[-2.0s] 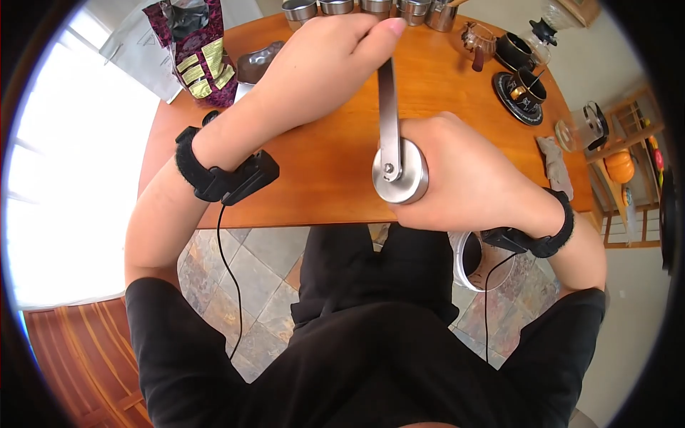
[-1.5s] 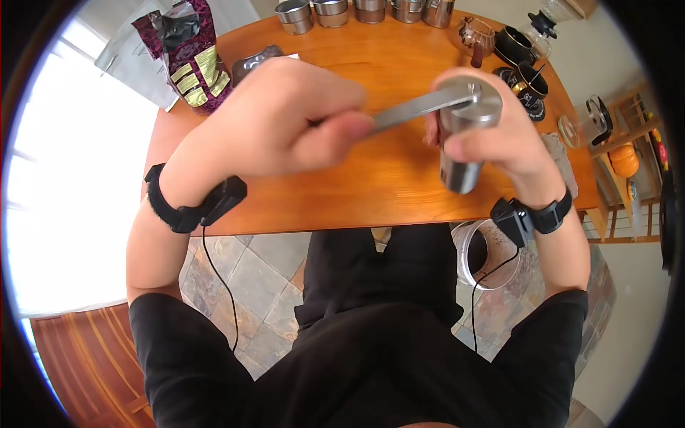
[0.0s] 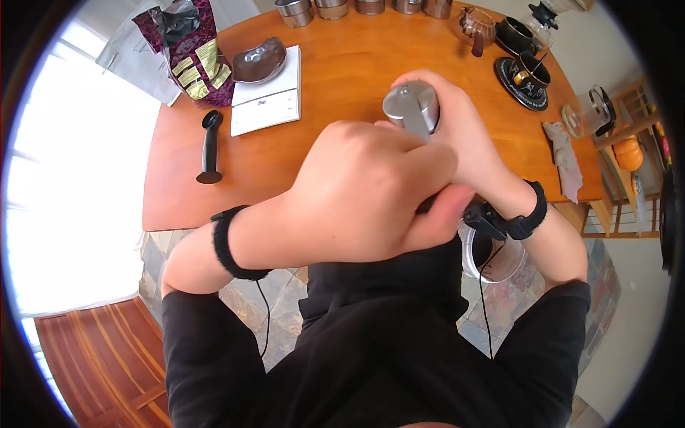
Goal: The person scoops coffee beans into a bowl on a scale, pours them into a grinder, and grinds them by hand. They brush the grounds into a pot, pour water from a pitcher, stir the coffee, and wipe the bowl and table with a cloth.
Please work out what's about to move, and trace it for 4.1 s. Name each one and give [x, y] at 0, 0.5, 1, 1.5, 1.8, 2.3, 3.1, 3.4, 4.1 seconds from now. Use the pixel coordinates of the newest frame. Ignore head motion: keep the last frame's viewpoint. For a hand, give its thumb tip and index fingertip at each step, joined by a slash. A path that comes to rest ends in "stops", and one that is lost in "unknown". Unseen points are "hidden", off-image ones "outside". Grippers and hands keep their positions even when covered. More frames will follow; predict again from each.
stainless steel hand coffee grinder: [413, 111] [443, 116] [411, 214] [368, 216] [454, 154] [375, 225] [396, 122] [399, 96] [408, 72]
left hand: [443, 196]/[406, 192] [396, 193]/[365, 191] [364, 104]/[341, 129] [448, 119]/[405, 112] [336, 151]/[315, 161] [456, 143]/[406, 136] [360, 17]/[379, 32] [434, 16]/[447, 19] [358, 142]/[364, 120]
right hand: [378, 133]/[402, 109] [415, 137]/[419, 113] [408, 272]/[388, 237] [364, 252]/[358, 228] [455, 162]/[413, 136] [346, 222]/[325, 203] [385, 132]/[373, 120] [392, 136]/[375, 105] [386, 100]/[382, 72]

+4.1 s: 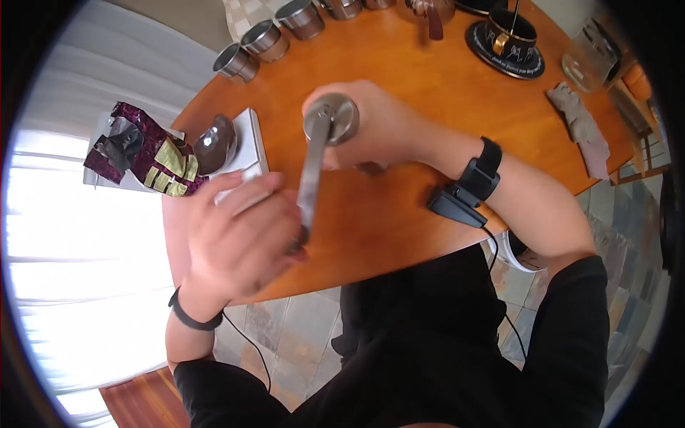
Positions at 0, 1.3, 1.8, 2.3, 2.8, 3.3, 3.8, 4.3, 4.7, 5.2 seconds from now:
stainless steel hand coffee grinder: [336, 123] [342, 140] [338, 130] [340, 135] [344, 142] [336, 134] [341, 149] [343, 142] [344, 136] [346, 146]
left hand: [301, 244]/[293, 224] [370, 242]/[343, 230] [260, 92]/[245, 114] unknown
right hand: [327, 167]/[313, 130] [328, 168]/[318, 143] [328, 173]/[320, 145] unknown

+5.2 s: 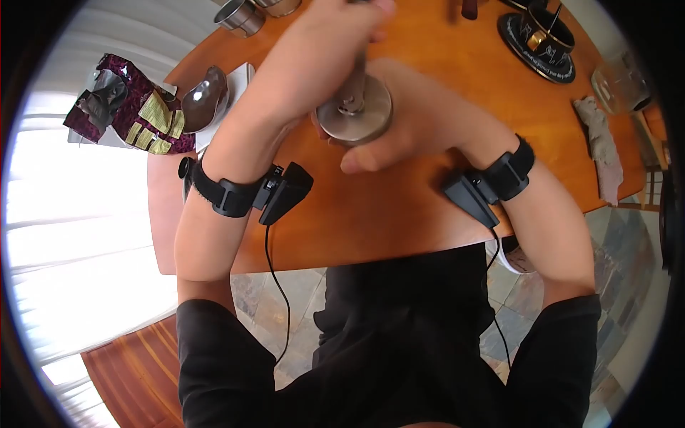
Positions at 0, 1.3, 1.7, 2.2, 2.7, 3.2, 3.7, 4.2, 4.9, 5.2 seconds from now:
stainless steel hand coffee grinder: [355, 113] [393, 31] [381, 69] [346, 146] [464, 123] [336, 68] [359, 63] [392, 57] [389, 61] [388, 64]
left hand: outside [316, 31]/[368, 27] [283, 3]/[301, 0] [367, 17]/[389, 8] [418, 212]/[418, 200] [449, 172]/[464, 118] [449, 199]/[466, 158] [336, 54]/[407, 27] outside outside/[283, 5]
right hand: [351, 171]/[333, 126] [389, 37]/[384, 3] [360, 96]/[354, 59] [340, 205]/[313, 156] [357, 210]/[331, 169] [353, 146]/[334, 109] [352, 89]/[338, 61] [382, 54]/[366, 13] [367, 84]/[355, 44] [369, 93]/[353, 50]

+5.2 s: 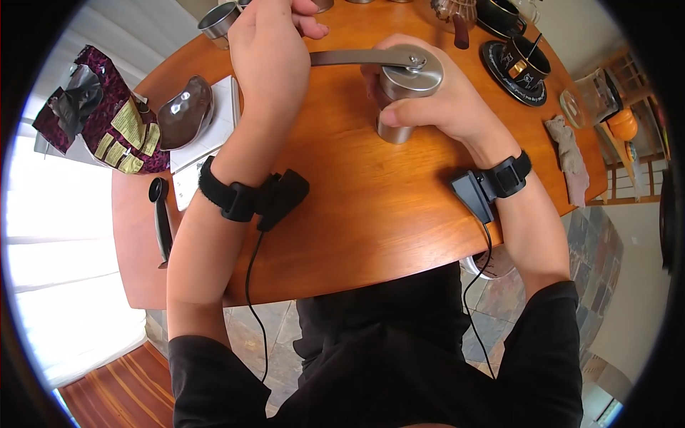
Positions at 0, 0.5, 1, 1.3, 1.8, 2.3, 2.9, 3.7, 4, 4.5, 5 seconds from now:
stainless steel hand coffee grinder: [406, 92] [376, 143] [359, 201] [373, 122] [413, 98] [382, 144] [392, 128] [407, 103] [410, 95] [357, 175] [380, 79]
left hand: outside/[303, 15] outside/[324, 15] [448, 111]/[481, 94] [487, 252]/[494, 236] [381, 95]/[448, 81] outside/[339, 9] [486, 239]/[497, 205] [395, 85]/[424, 86] [303, 19]/[288, 35] outside/[328, 38] [449, 220]/[443, 195]
right hand: [384, 119]/[370, 73] [368, 203]/[343, 148] [370, 235]/[343, 196] [353, 151]/[338, 119] [394, 88]/[383, 45] [373, 198]/[351, 145] [368, 219]/[339, 177] [395, 91]/[380, 51] [392, 118]/[377, 73] [353, 199]/[328, 165] [367, 117]/[357, 87]

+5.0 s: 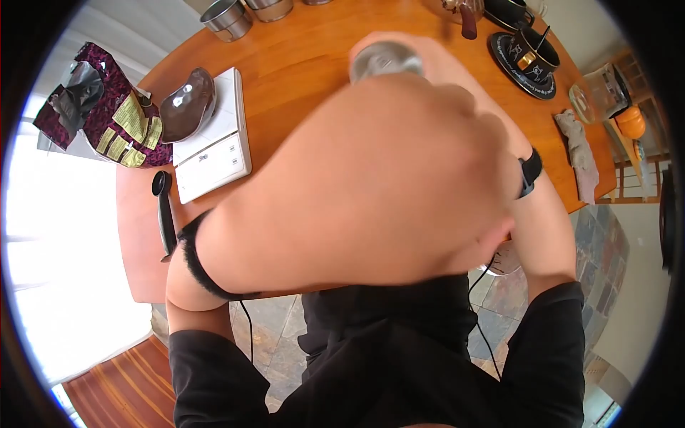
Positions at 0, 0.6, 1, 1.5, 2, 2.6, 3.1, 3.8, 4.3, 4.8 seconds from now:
stainless steel hand coffee grinder: [385, 64] [401, 81] [338, 145] [430, 62] [385, 101] [411, 88] [433, 79] [428, 81] [425, 83] [351, 148]
left hand: [458, 214]/[452, 186] [303, 2]/[279, 27] outside/[361, 14] [397, 104]/[360, 99] [312, 12]/[284, 37] [482, 170]/[444, 134] [318, 24]/[283, 43] [484, 143]/[439, 124] [318, 32]/[286, 50] [466, 2]/[402, 45]
right hand: [372, 105]/[361, 74] [378, 123]/[370, 84] [350, 148]/[337, 127] [406, 77]/[392, 42] [379, 144]/[361, 94] [378, 121]/[370, 95] [413, 78]/[397, 52] [354, 116]/[347, 94] [397, 83]/[395, 65] [366, 159]/[354, 139]

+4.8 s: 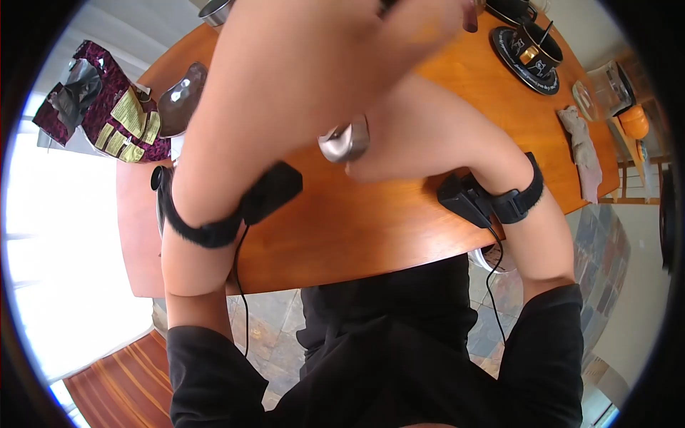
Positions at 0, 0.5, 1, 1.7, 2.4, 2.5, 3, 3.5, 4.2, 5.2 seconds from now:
stainless steel hand coffee grinder: [347, 140] [440, 80] [382, 99] [430, 56] [426, 75] [410, 80] [425, 77] [442, 74] [330, 156] [346, 160]
left hand: outside/[398, 33] [415, 90]/[340, 92] [332, 17]/[305, 39] [468, 122]/[404, 117] [312, 27]/[272, 54] [314, 19]/[281, 44] [441, 40]/[369, 67] [336, 53]/[294, 73] outside/[291, 23] [388, 1]/[322, 38]
right hand: [364, 152]/[352, 132] [401, 76]/[404, 65] [387, 143]/[382, 118] [393, 93]/[395, 76] [401, 95]/[404, 72] [392, 125]/[391, 93] [372, 138]/[361, 119] [422, 81]/[407, 55] [352, 182]/[339, 155] [364, 174]/[350, 159]

